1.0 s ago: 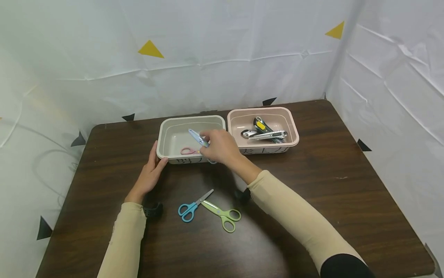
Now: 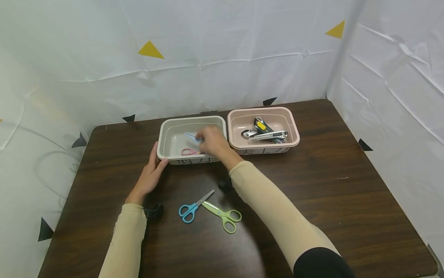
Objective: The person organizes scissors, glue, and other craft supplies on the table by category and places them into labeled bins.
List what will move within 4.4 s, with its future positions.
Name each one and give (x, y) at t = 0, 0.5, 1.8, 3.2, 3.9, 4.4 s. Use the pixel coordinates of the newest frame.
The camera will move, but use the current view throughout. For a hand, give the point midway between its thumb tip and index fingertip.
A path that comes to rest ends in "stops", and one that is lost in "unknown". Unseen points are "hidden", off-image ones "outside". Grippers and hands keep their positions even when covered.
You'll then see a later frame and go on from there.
pale blue scissors with blade cover: (196, 141) (197, 147) (194, 146) (206, 149) stops
right hand: (202, 143) (201, 146) (198, 142) (192, 193) (196, 202) (197, 204)

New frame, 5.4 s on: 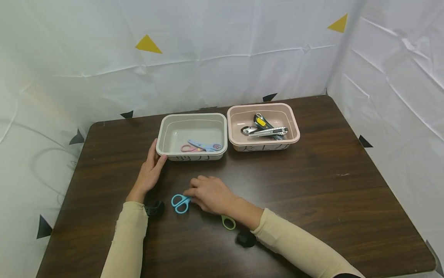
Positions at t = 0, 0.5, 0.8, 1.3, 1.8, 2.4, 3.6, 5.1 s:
turquoise-handled scissors: (189, 200) (186, 175) (186, 150) (189, 143) (196, 144) (200, 146) stops
right hand: (190, 195) (189, 171) (189, 149) (191, 141) (199, 144) (205, 145) (206, 144) (196, 151)

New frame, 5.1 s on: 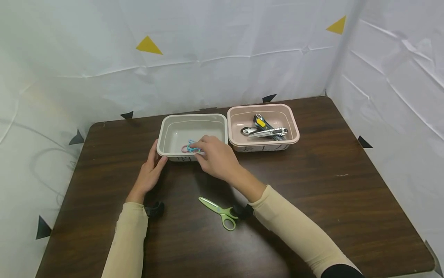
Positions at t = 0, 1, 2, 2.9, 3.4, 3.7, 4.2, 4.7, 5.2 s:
green scissors: (221, 211) (221, 211) (222, 213) (223, 215) (226, 210) (223, 208) (217, 196) (214, 188) (210, 165)
right hand: (196, 151) (215, 201) (221, 208) (228, 214) (227, 209) (223, 205) (218, 194) (214, 184) (211, 163)

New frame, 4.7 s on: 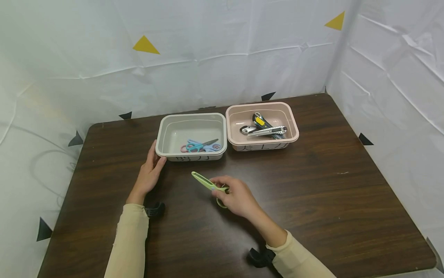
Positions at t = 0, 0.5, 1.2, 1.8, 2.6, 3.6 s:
green scissors: (214, 188) (209, 165) (209, 135) (203, 140) (199, 140) (199, 135)
right hand: (213, 184) (210, 163) (210, 132) (206, 138) (207, 148) (204, 144)

